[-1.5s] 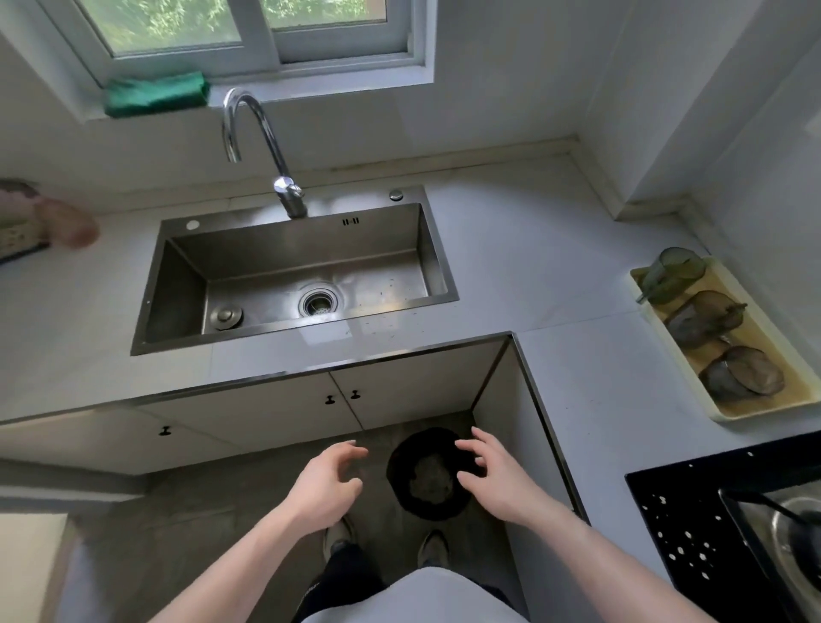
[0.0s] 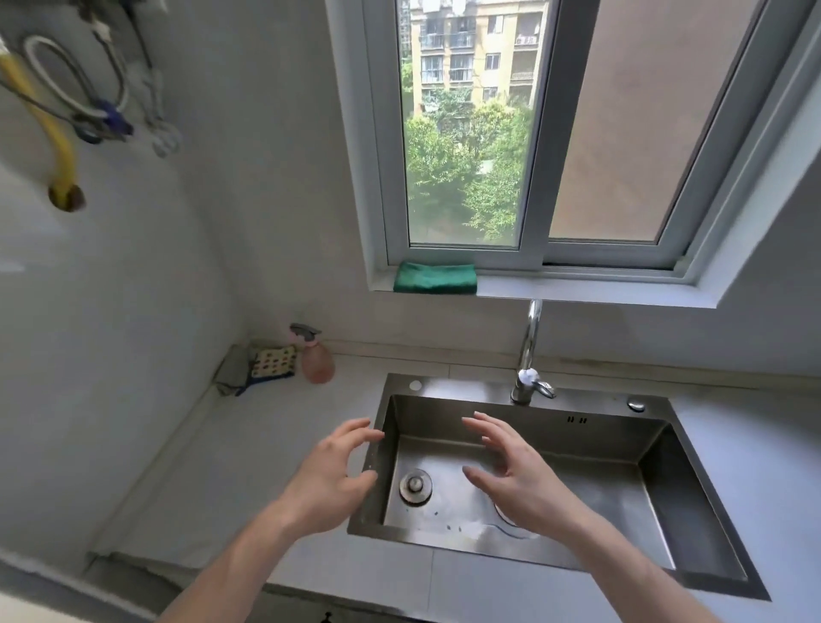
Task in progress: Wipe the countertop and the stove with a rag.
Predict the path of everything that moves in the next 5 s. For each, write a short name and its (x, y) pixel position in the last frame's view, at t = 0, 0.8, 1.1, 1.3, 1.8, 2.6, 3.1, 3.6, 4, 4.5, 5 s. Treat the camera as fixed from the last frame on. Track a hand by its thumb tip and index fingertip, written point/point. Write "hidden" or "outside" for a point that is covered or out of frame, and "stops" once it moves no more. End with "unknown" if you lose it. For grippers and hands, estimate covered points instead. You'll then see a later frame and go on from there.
green rag: (435, 279) (435, 279) (436, 278) (436, 297) outside outside outside outside outside outside outside
left hand: (373, 470)/(387, 434) (398, 310)/(408, 299) (401, 301)/(406, 292) (405, 297)/(414, 293) (544, 602)/(593, 593) outside outside outside outside outside outside
right hand: (467, 467)/(461, 419) (472, 392)/(479, 360) (478, 429)/(486, 398) (487, 449)/(498, 417) outside outside outside outside outside outside outside

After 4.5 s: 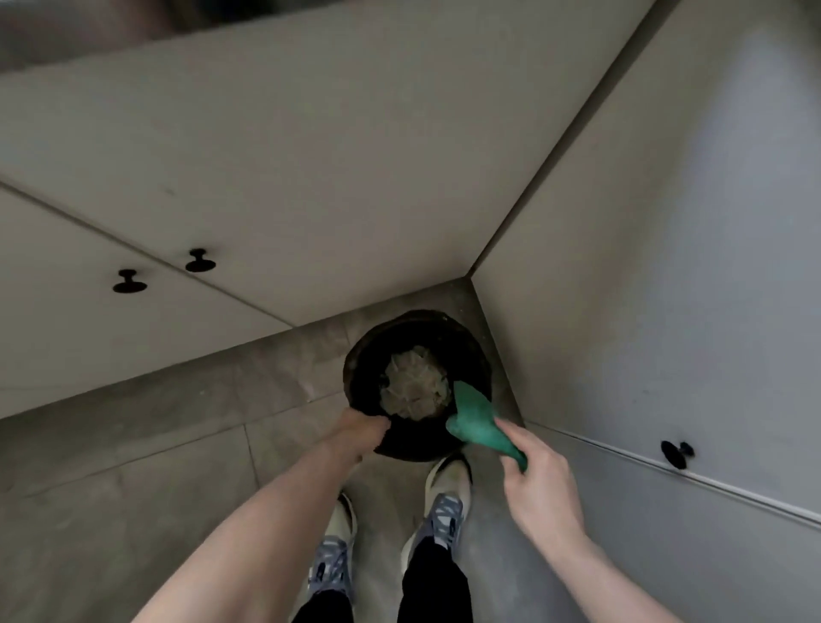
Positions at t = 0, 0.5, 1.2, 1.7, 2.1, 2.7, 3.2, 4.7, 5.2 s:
green rag: (480, 424) (486, 443) hidden hidden hidden hidden hidden hidden hidden
trash can with black liner: (417, 384) (385, 414) outside hidden hidden hidden hidden hidden hidden
left hand: (383, 423)/(373, 421) (327, 445)/(317, 448) unknown
right hand: (507, 459)/(492, 415) (512, 477)/(495, 425) unknown

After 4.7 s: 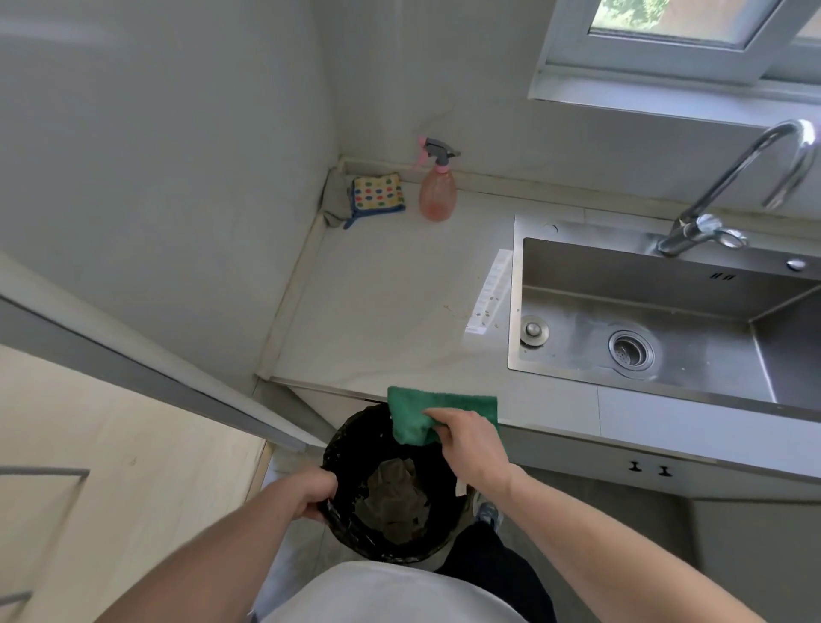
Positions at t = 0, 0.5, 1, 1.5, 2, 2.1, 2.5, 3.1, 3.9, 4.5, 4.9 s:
green rag: (439, 414) (448, 358) (410, 442) (502, 307) (502, 339) (495, 354) (411, 441) (484, 310) (428, 411) (452, 344) (378, 461)
right hand: (441, 422)/(424, 409) (436, 368)/(428, 357) (424, 419)/(405, 409) (520, 310)/(508, 291) (500, 355)/(481, 336) (493, 372)/(471, 354) (426, 437)/(410, 423) (498, 304)/(485, 303) (431, 420)/(405, 410) (472, 348)/(455, 335) (400, 450)/(378, 439)

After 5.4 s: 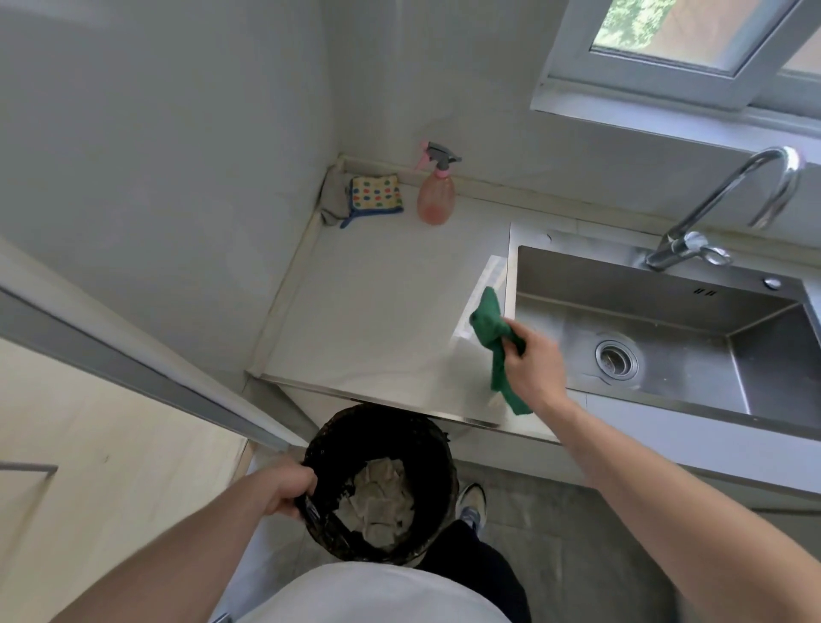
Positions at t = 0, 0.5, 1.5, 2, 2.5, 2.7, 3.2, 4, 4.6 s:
green rag: (495, 342) (479, 365) (479, 263) (431, 255) (394, 354) (371, 433) (362, 328) (368, 359) (369, 277)
trash can with black liner: (378, 486) (378, 484) (378, 483) (379, 482) (371, 480) (365, 482) (354, 478) stops
left hand: (304, 497)/(314, 491) (306, 496)/(317, 493) (304, 502)/(314, 499) (304, 508)/(317, 501) (299, 506)/(311, 497) (296, 506)/(307, 498) (281, 510)/(291, 501) (267, 511)/(282, 502) (271, 510)/(287, 500)
right hand: (509, 340)/(500, 319) (457, 374)/(464, 357) (492, 272)/(483, 265) (438, 269)/(430, 263) (397, 360)/(376, 357) (390, 432)/(363, 426) (377, 315)/(356, 310) (380, 344)/(362, 334) (373, 290)/(369, 268)

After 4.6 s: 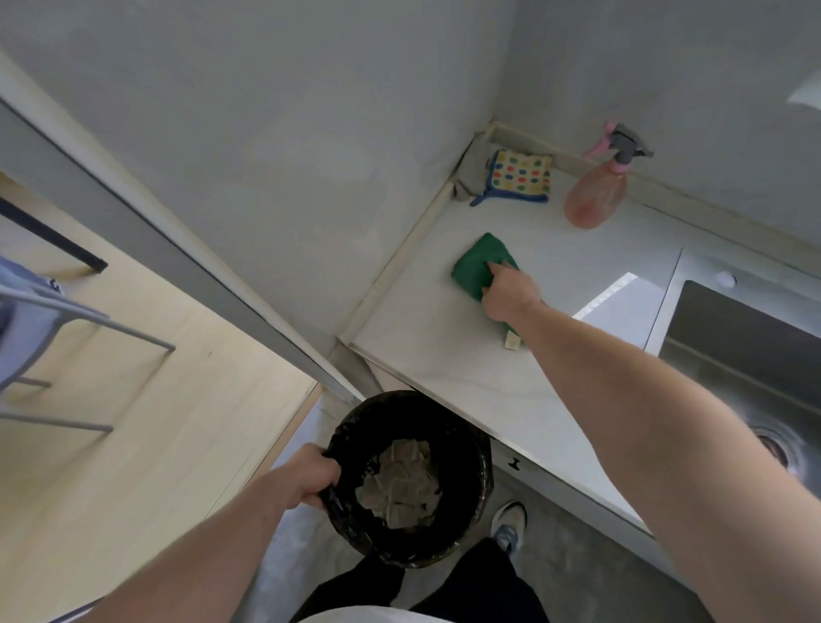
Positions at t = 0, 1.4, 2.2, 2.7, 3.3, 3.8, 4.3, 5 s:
green rag: (488, 272) (493, 385) (617, 374) (577, 410) (457, 487) (637, 362) (595, 377) (491, 418)
trash can with black liner: (405, 479) (409, 482) (411, 486) (412, 487) (405, 486) (414, 487) stops
left hand: (325, 485)/(341, 478) (331, 493)/(344, 487) (335, 490)/(346, 483) (335, 490)/(345, 480) (335, 487)/(346, 481) (340, 485)/(354, 480) (344, 488)/(359, 486) (339, 485)/(354, 479)
right hand: (488, 288)/(490, 262) (507, 403)/(478, 375) (631, 396)/(624, 366) (573, 414)/(581, 398) (459, 478)/(455, 463) (649, 359)/(646, 349) (585, 397)/(587, 369) (511, 431)/(503, 402)

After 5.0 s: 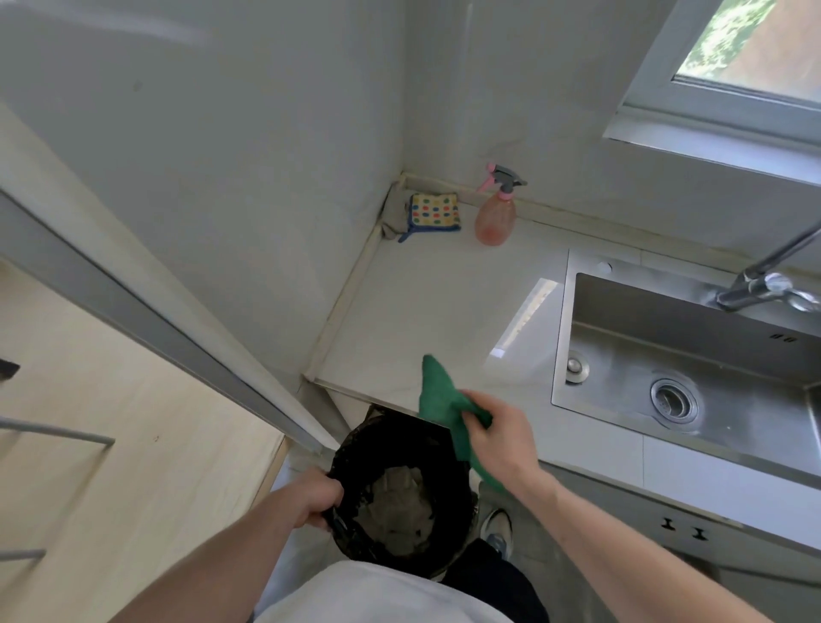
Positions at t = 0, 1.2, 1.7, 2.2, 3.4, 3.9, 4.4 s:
green rag: (450, 409) (575, 422) (581, 431) (654, 464) outside (810, 510) outside
trash can with black liner: (402, 495) (431, 525) (479, 539) (544, 550) (650, 602) outside outside
left hand: (328, 508)/(341, 502) (360, 530)/(366, 526) (409, 561)/(415, 557) (484, 590)/(488, 580) outside/(590, 619) outside outside
right hand: (469, 415)/(457, 393) (602, 451)/(588, 416) (549, 442)/(559, 410) (645, 487)/(626, 464) outside/(802, 505) (820, 541)/(780, 516) outside

